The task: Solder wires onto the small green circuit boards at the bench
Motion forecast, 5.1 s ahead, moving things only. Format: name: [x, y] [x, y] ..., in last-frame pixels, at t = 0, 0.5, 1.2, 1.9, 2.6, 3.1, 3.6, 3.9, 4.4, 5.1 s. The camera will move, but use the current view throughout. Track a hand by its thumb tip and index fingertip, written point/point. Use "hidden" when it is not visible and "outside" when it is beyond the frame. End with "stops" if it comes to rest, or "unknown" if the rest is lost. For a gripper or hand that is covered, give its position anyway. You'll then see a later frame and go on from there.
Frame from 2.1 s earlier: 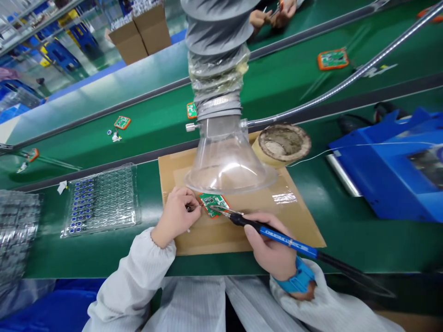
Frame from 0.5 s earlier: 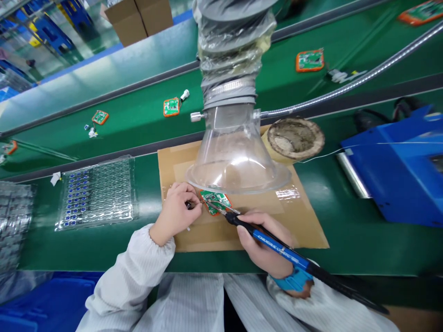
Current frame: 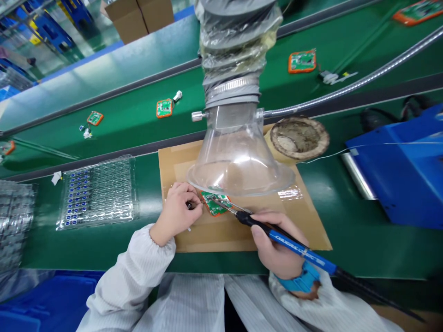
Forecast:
blue soldering iron: [287, 243] [319, 239] [306, 238] [279, 232] [258, 238] [245, 242] [251, 240] [255, 243] [260, 243] [256, 241]
green circuit board with orange rim: [217, 203] [229, 199] [114, 107] stops
green circuit board with orange rim: [164, 109] [164, 109] [177, 151] [193, 204] [194, 218] [194, 230] [215, 243] [217, 244] [222, 239] [221, 227]
small blue component with wires: [191, 205] [190, 206] [147, 108] stops
small blue component with wires: hidden hidden hidden hidden hidden [141, 222] [203, 225] [209, 225] [207, 227] [194, 225]
left hand: [198, 204]/[198, 211] [196, 206]/[196, 211] [155, 115]/[156, 109] [187, 208]/[186, 213] [87, 218]/[95, 216] [130, 215]/[131, 218] [205, 217]/[203, 221] [215, 225]/[211, 227] [224, 231]/[219, 232] [212, 222]/[211, 227]
right hand: [251, 225]/[252, 221] [277, 219]/[278, 216] [276, 222]/[275, 218] [254, 219]/[256, 210] unknown

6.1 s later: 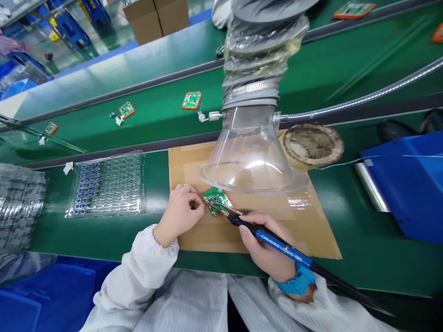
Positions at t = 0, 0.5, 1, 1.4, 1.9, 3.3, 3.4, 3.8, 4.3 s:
blue soldering iron: [276, 243] [276, 242] [278, 244] [283, 244] [315, 247] [242, 237] [242, 236] [243, 235] [259, 244]
green circuit board with orange rim: [217, 201] [218, 200] [219, 200] [218, 200] [199, 173] [139, 115] stops
green circuit board with orange rim: [192, 100] [192, 100] [192, 100] [192, 100] [192, 100] [205, 210] [206, 211] [208, 214] [218, 213]
small blue component with wires: [193, 205] [194, 204] [194, 204] [195, 204] hidden [117, 115] stops
small blue component with wires: hidden hidden hidden hidden hidden hidden hidden [86, 198] [209, 229]
left hand: [200, 205]/[201, 211] [201, 205]/[200, 211] [201, 205]/[200, 211] [201, 205]/[200, 211] [190, 164]/[184, 166] [115, 196]/[117, 195] [98, 200]/[100, 196] [93, 197]/[95, 199] [223, 235]/[211, 232]
right hand: [242, 224]/[241, 222] [242, 223]/[243, 223] [244, 224]/[244, 222] [247, 224]/[248, 222] [275, 227]/[276, 222] [225, 228]/[222, 208] unknown

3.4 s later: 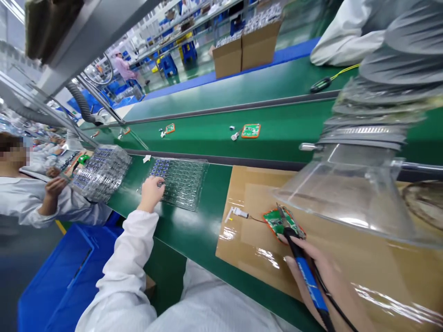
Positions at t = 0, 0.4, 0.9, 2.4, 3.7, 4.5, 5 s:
blue soldering iron: [311, 277] [311, 276] [344, 289] [384, 302] [390, 304] [413, 317] [426, 326]
green circuit board with orange rim: [281, 225] [281, 229] [295, 226] [286, 228] [285, 228] [282, 228] [281, 229]
small blue component with wires: hidden [158, 180] [261, 245] [244, 227] stops
left hand: [164, 185]/[166, 182] [163, 181]/[163, 183] [293, 256]/[273, 251] [263, 226]/[264, 234] stops

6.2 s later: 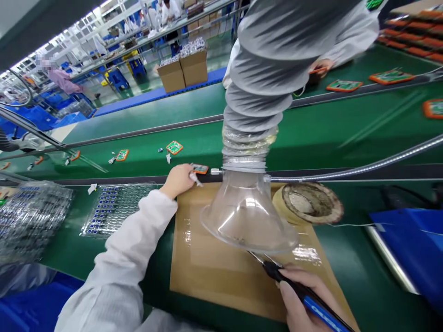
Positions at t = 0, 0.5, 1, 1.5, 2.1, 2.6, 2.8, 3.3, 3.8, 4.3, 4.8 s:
blue soldering iron: [311, 304] [255, 279] [245, 291] [248, 291] [263, 298] [269, 299] [266, 300] [283, 307] [277, 306] stops
green circuit board with orange rim: [199, 169] [220, 248] [215, 251] [216, 248] [217, 243] [220, 244] [220, 242] [222, 240] stops
small blue component with wires: hidden hidden hidden [119, 208] [221, 250] [211, 255] [198, 246] [197, 237] stops
left hand: [193, 177]/[192, 181] [175, 248]/[183, 243] [113, 214]/[117, 214] [111, 216]/[112, 218] [224, 272]/[219, 263] [230, 277]/[227, 277] [214, 257]/[213, 263] [205, 245]/[204, 253] stops
right hand: [279, 279]/[279, 278] [232, 274]/[234, 258] [226, 276]/[230, 257] [226, 273]/[230, 254] [230, 274]/[239, 257] [231, 270]/[240, 258] [233, 270]/[240, 257] [247, 278]/[246, 273] [242, 275]/[240, 271] stops

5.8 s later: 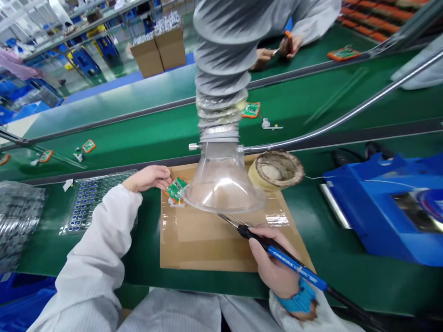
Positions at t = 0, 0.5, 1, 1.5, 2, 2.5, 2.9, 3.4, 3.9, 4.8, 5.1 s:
blue soldering iron: [285, 259] [276, 244] [277, 254] [254, 258] [231, 260] [234, 259] [249, 259] [248, 254] [277, 265] [264, 265] [262, 268]
green circuit board with orange rim: [177, 189] [146, 121] stops
green circuit board with orange rim: [251, 110] [251, 110] [191, 142] [211, 225] [199, 240] [203, 232] [207, 233] [211, 223] [214, 219] stops
small blue component with wires: [160, 171] [139, 132] stops
small blue component with wires: hidden hidden hidden hidden [97, 197] [170, 225] [209, 238] [197, 228] [194, 214] stops
right hand: [250, 237]/[249, 232] [256, 229]/[256, 225] [252, 236]/[250, 231] [224, 237]/[226, 224] [211, 246]/[211, 227] [212, 242]/[213, 225] [216, 243]/[225, 228] [216, 234]/[224, 224] [240, 241]/[241, 233] [233, 241]/[233, 238] [232, 242]/[232, 239]

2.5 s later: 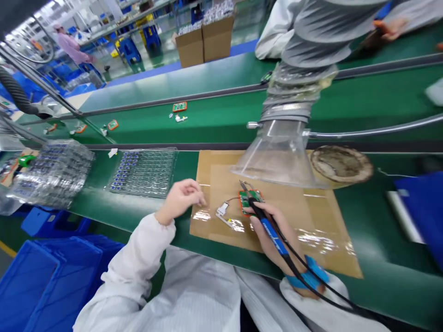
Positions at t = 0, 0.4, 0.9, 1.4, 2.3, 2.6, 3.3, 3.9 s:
blue soldering iron: [273, 236] [296, 235] [294, 232] [325, 249] [310, 246] [307, 247] [308, 247] [325, 250]
green circuit board with orange rim: [251, 200] [262, 198] [260, 194] [254, 199] [255, 200] [254, 201] stops
small blue component with wires: [201, 200] [244, 216] [230, 207] [224, 196] stops
left hand: [199, 191]/[194, 191] [259, 221]/[248, 221] [252, 210]/[247, 215] [235, 198]/[232, 202] stops
right hand: [250, 218]/[253, 204] [258, 216]/[271, 205] [258, 210]/[268, 202] [282, 223]/[283, 216] [274, 221]/[275, 218] [272, 222]/[274, 218] [274, 224]/[275, 220] [283, 223]/[286, 218]

